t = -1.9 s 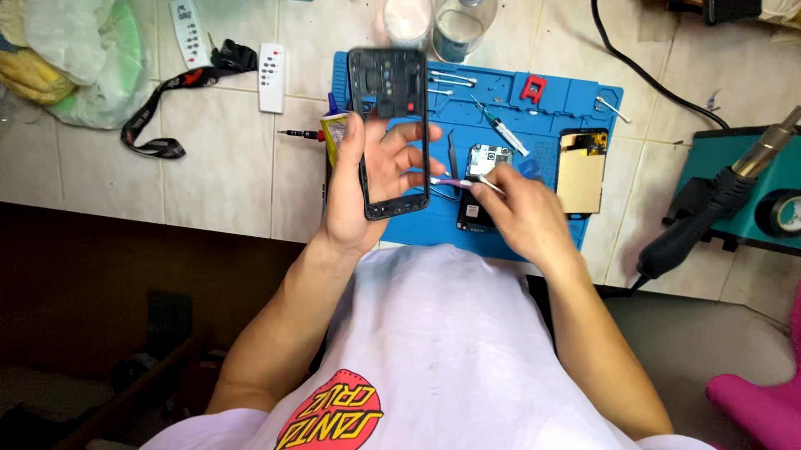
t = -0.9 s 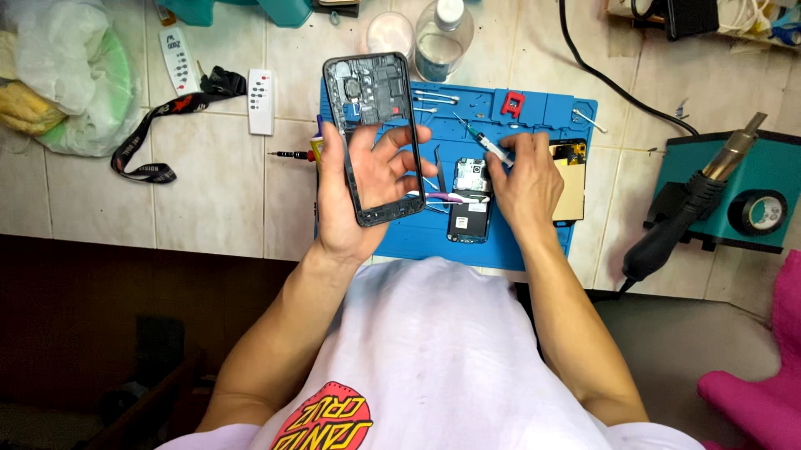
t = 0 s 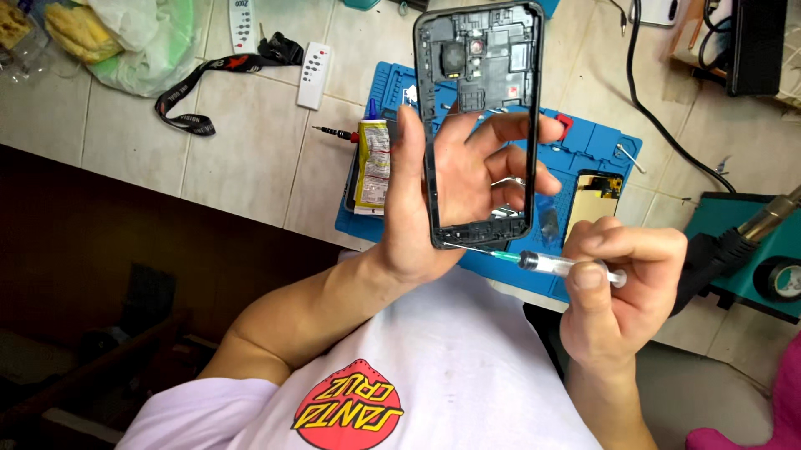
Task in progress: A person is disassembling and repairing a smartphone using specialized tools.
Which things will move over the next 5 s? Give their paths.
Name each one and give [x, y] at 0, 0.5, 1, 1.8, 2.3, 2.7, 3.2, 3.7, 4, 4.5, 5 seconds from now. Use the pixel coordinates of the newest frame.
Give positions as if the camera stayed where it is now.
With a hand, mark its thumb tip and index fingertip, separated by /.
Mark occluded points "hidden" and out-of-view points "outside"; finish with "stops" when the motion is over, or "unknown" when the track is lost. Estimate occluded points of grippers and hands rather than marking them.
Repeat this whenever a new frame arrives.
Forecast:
black phone midframe: [479, 125] [484, 123] [480, 124] [512, 218] [520, 220] [516, 219] [518, 220] [516, 217] [512, 218] stops
syringe with green needle hub: [559, 266] [556, 264] [596, 266] [703, 157] [678, 132] [672, 134] [679, 131] [684, 129] [692, 136] [706, 150] [731, 172]
left hand: [403, 108]/[526, 126] [410, 105]/[530, 118] [410, 106]/[519, 124] [462, 180]/[553, 115] [476, 180]/[563, 128] [475, 181]/[563, 128] [472, 183]/[560, 130] [474, 180]/[561, 126] [469, 180]/[553, 122] [467, 175]/[547, 119] [462, 173]/[538, 115]
right hand: [587, 265]/[602, 252] [579, 262]/[599, 249] [627, 261]/[652, 248] [756, 168]/[757, 149] [725, 132]/[720, 125] [718, 128]/[708, 126] [733, 124]/[718, 125] [735, 121]/[726, 127] [738, 130]/[736, 132] [745, 141]/[751, 148] [769, 164]/[779, 173]

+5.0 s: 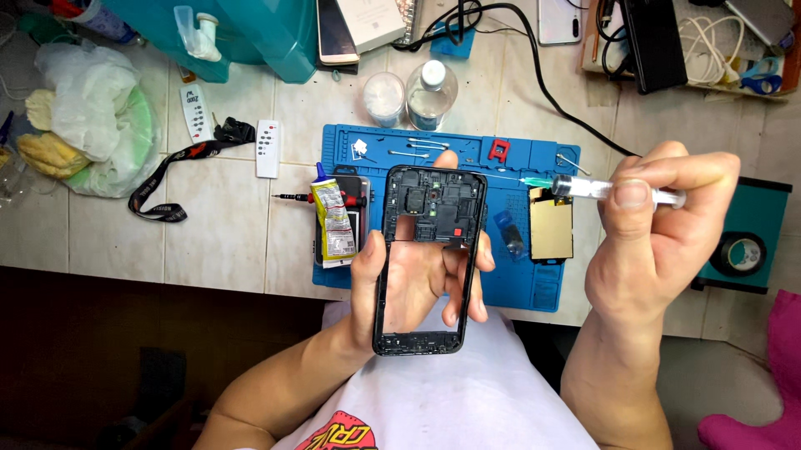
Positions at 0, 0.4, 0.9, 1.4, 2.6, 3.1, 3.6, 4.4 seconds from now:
black phone midframe: [429, 260] [425, 259] [415, 240] [391, 203] [384, 193] [376, 192] [381, 191] [403, 200]
syringe with green needle hub: [602, 190] [612, 196] [618, 202] [559, 267] [485, 279] [474, 212] [483, 216] [483, 216]
left hand: [370, 236]/[445, 163] [366, 237]/[440, 162] [360, 224]/[419, 155] [334, 192]/[415, 156] [321, 183]/[423, 156] [333, 179]/[405, 168] [337, 174]/[409, 160] [335, 180]/[436, 164]
right hand: [629, 179]/[646, 182] [642, 186]/[657, 186] [667, 193]/[677, 196] [594, 248]/[619, 246] [546, 261]/[558, 247] [478, 217]/[494, 231] [447, 239]/[449, 241] [429, 245]/[435, 225]

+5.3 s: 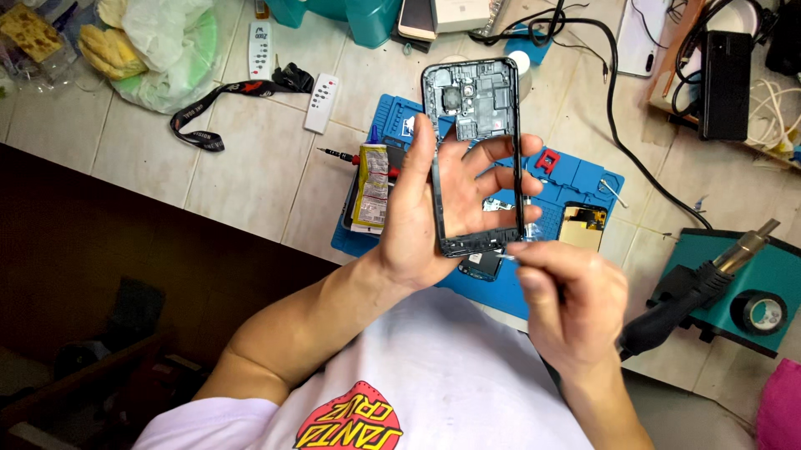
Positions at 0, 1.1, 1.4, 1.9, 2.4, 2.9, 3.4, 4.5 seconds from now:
black phone midframe: [476, 156] [478, 160] [465, 156] [452, 156] [454, 154] [452, 159] [449, 156] [456, 160]
metal tweezers: [513, 257] [495, 276] [497, 290] [475, 269] [483, 279] [472, 277] stops
left hand: [419, 120]/[514, 130] [411, 139]/[539, 118] [402, 150]/[521, 112] [378, 159]/[495, 98] [378, 152]/[506, 101] [377, 156]/[496, 103] [373, 159]/[498, 102] [383, 152]/[511, 112]
right hand: [529, 268]/[525, 253] [491, 279]/[502, 273] [472, 281]/[483, 278] [473, 274]/[487, 279] [478, 281]/[493, 279] [469, 281]/[484, 284] [464, 277]/[478, 283] [466, 288]/[481, 291]

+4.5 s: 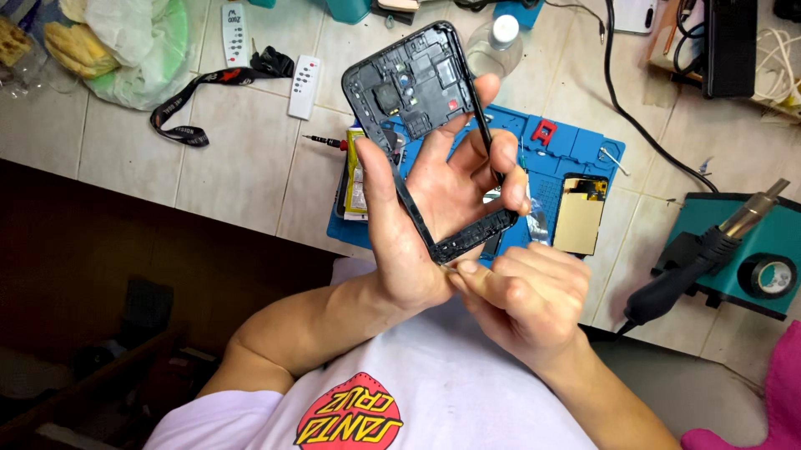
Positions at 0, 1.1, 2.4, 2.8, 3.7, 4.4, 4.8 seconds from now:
black phone midframe: [437, 143] [450, 150] [432, 146] [421, 144] [432, 152] stops
metal tweezers: [458, 269] [483, 270] [454, 267] [453, 269] [462, 274] [460, 283] [472, 275]
left hand: [357, 140]/[493, 86] [371, 141]/[515, 99] [355, 147]/[487, 88] [342, 143]/[469, 81] [352, 152]/[483, 93] [358, 154]/[498, 90] [359, 148]/[498, 94]
right hand: [456, 276]/[473, 278] [482, 278]/[501, 275] [451, 272]/[467, 278] [454, 273]/[470, 280] [460, 277]/[478, 282] [456, 287]/[477, 291] [466, 280]/[491, 289]

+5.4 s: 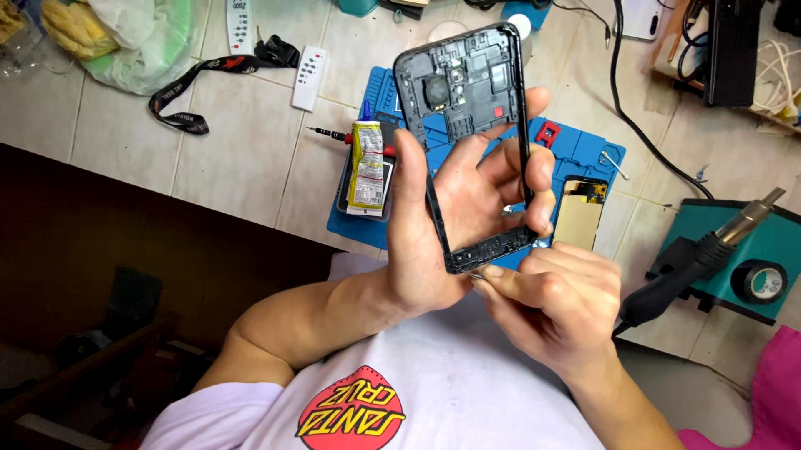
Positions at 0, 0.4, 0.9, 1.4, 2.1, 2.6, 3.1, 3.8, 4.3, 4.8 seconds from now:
black phone midframe: [471, 148] [471, 149] [469, 154] [461, 153] [463, 152] [463, 143] [488, 149] [497, 146] [477, 133] [434, 101]
metal tweezers: [482, 276] [481, 275] [475, 275] [465, 270] [471, 276] [524, 283] [522, 269] [482, 253] [561, 251] [502, 263]
left hand: [399, 134]/[542, 101] [400, 132]/[540, 99] [403, 135]/[534, 106] [393, 138]/[527, 105] [386, 146]/[532, 103] [379, 133]/[541, 86] [422, 110]/[564, 112] [433, 102]/[574, 114] [414, 94]/[552, 96] [366, 64]/[504, 55]
right hand: [479, 277]/[497, 282] [478, 275]/[496, 280] [471, 277]/[488, 282] [463, 274]/[482, 276] [472, 282]/[484, 276] [476, 303]/[493, 266] [508, 281]/[515, 256] [496, 254]/[501, 249] [554, 249]/[567, 239] [476, 276]/[486, 260]

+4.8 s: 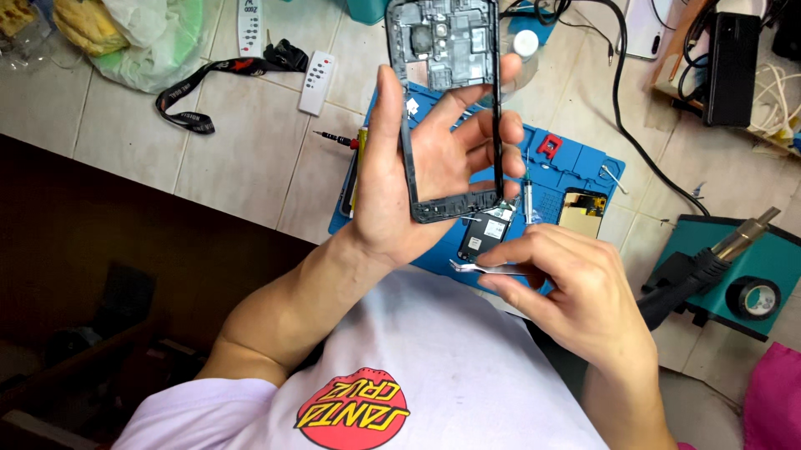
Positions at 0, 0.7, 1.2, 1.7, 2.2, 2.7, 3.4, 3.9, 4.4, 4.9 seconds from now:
black phone midframe: [448, 110] [404, 116] [426, 120] [454, 131] [465, 137] [468, 135] [481, 135] [475, 135] [479, 141] [487, 143]
metal tweezers: [507, 270] [520, 260] [525, 272] [480, 267] [480, 262] [487, 258] [494, 262] [489, 259] [485, 262] [480, 265]
left hand: [384, 72]/[518, 68] [320, 114]/[453, 44] [347, 105]/[482, 56] [373, 114]/[527, 72] [397, 113]/[536, 88] [401, 110]/[542, 92] [414, 102]/[557, 90] [410, 108]/[550, 96] [417, 113]/[551, 102] [423, 108]/[560, 106]
right hand: [481, 282]/[491, 267] [490, 257]/[504, 253] [543, 279]/[509, 275] [484, 271]/[492, 260] [481, 266]/[490, 259] [488, 262]/[499, 259] [497, 264]/[508, 260] [492, 264]/[500, 261] [487, 266]/[495, 263] [483, 268]/[488, 263]

